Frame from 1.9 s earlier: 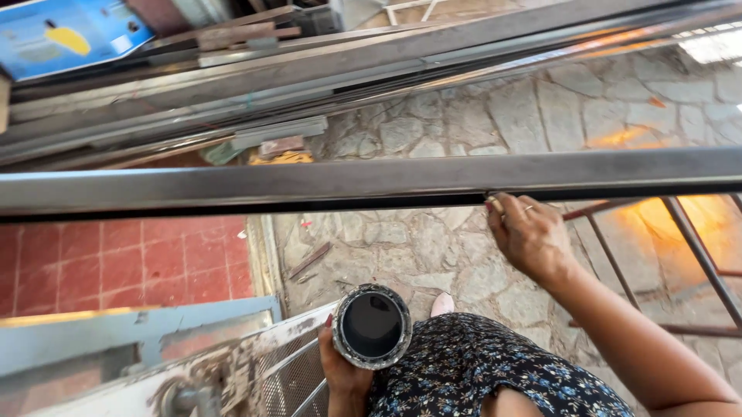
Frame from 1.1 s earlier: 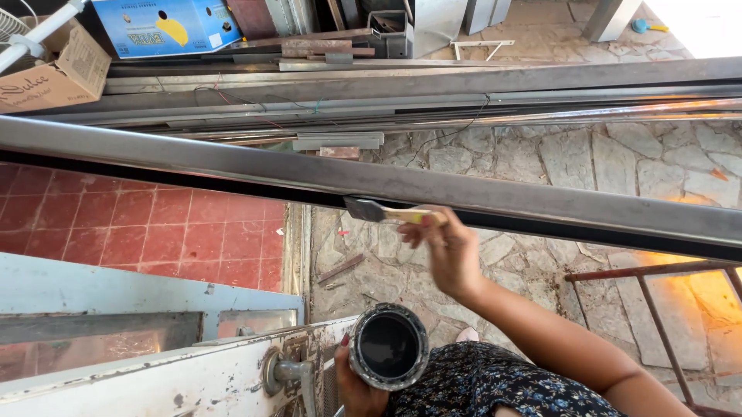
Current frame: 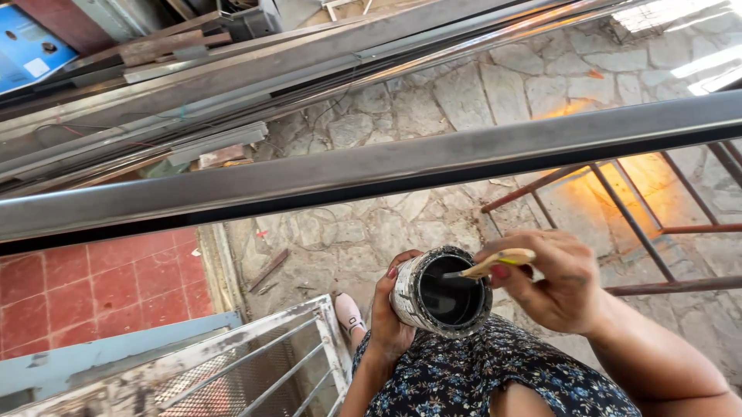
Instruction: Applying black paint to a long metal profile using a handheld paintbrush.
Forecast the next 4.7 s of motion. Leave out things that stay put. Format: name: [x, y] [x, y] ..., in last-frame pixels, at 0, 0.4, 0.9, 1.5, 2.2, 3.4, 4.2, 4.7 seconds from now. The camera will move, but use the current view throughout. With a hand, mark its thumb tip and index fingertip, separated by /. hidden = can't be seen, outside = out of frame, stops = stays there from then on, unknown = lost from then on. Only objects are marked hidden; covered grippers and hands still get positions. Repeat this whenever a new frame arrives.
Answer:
small can of black paint: [443, 292] [532, 283] [563, 285] [550, 293] [577, 246] [530, 238] [529, 250] [531, 251]
wooden-handled paintbrush: [487, 265] [631, 274] [692, 280] [687, 275] [700, 233] [631, 167] hidden hidden
left hand: [395, 270]/[419, 257] [488, 262]/[503, 252] [525, 262]/[536, 253] [516, 268]/[529, 260] [548, 214]/[561, 218] [493, 216]/[512, 208] [493, 230]/[510, 220] [493, 230]/[512, 219]
right hand: [500, 267]/[488, 257] [664, 272]/[629, 261] outside/[718, 267] outside/[711, 263] outside [664, 167]/[637, 166] [655, 151]/[627, 153] [654, 147]/[635, 153]

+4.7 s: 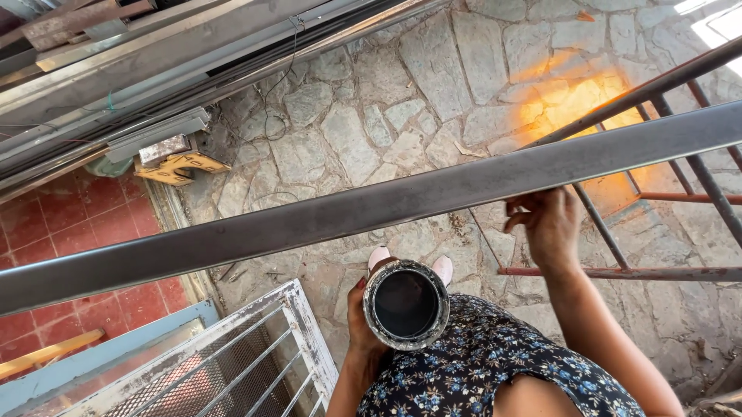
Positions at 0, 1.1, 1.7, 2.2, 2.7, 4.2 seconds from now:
small can of black paint: [406, 305] [405, 307] [406, 312] [403, 317] [420, 318] hidden
left hand: [366, 283]/[393, 265] [367, 288]/[394, 270] [367, 294]/[396, 271] [363, 298]/[392, 286] [380, 303]/[406, 290] unknown
right hand: [549, 182]/[530, 187] [545, 168]/[520, 187] [575, 165]/[553, 193] [602, 163]/[577, 172] [631, 157]/[609, 165] outside/[723, 143]

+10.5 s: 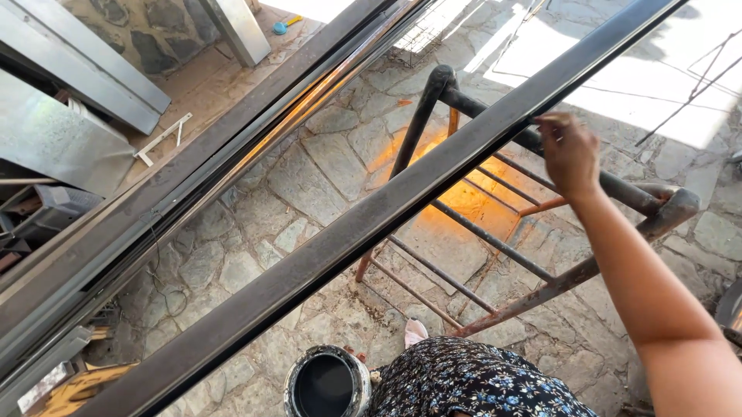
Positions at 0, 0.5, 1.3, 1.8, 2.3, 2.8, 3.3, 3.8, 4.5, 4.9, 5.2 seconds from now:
wooden-handled paintbrush: [543, 120] [412, 221] outside outside outside outside outside outside outside outside outside
right hand: [543, 122]/[539, 123] [408, 223]/[414, 214] outside outside outside outside outside outside outside outside outside

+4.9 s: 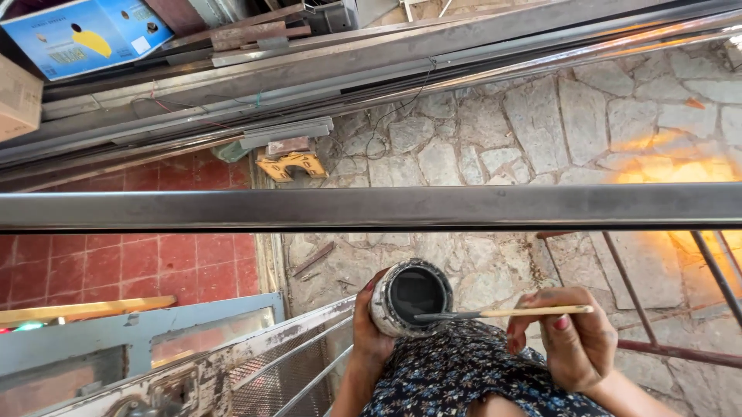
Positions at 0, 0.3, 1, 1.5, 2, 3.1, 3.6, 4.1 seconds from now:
small can of black paint: [412, 299] [402, 305] [382, 322] [373, 332] [366, 343] [337, 380] [331, 392] [346, 360]
wooden-handled paintbrush: [501, 313] [559, 258] [529, 240] [539, 242] [481, 246] [291, 242] [332, 250] [541, 256]
left hand: [372, 287]/[395, 269] [362, 296]/[383, 279] [342, 321]/[355, 308] [336, 331]/[355, 313] [326, 344]/[346, 319] [298, 390]/[312, 364] [292, 403]/[313, 369] [306, 361]/[335, 337]
right hand: [556, 317]/[533, 306] [602, 274]/[589, 267] [544, 248]/[537, 236] [554, 252]/[545, 237] [492, 251]/[481, 240] [302, 246]/[309, 240] [375, 247]/[352, 242] [565, 270]/[569, 262]

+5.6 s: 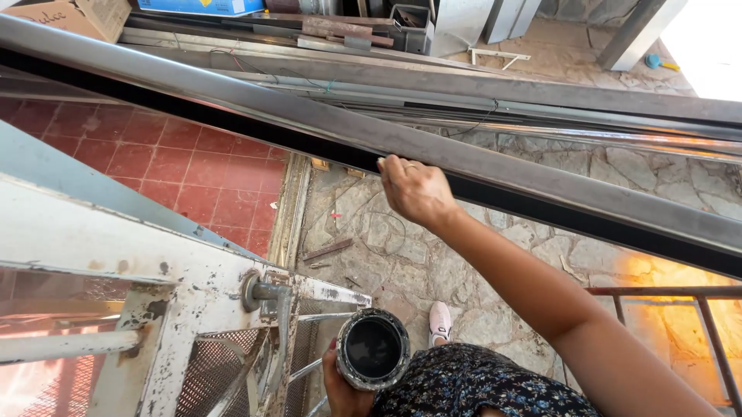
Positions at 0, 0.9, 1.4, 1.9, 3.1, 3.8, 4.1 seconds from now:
small can of black paint: [372, 349] [393, 319] [391, 317] [389, 311] [367, 317] [374, 309] [376, 313]
wooden-handled paintbrush: [381, 162] [453, 331] [414, 306] [433, 273] [380, 172] [417, 175] [385, 164]
left hand: [334, 347]/[341, 336] [353, 311]/[371, 292] [341, 307]/[366, 287] [345, 306]/[363, 289] [330, 331]/[334, 318] [333, 321]/[340, 307] [335, 323]/[344, 308]
right hand: [382, 168]/[390, 175] [479, 328]/[476, 318] [420, 301]/[410, 292] [471, 241]/[455, 246] [388, 184]/[393, 173] [420, 180]/[412, 177] [412, 164]/[409, 172]

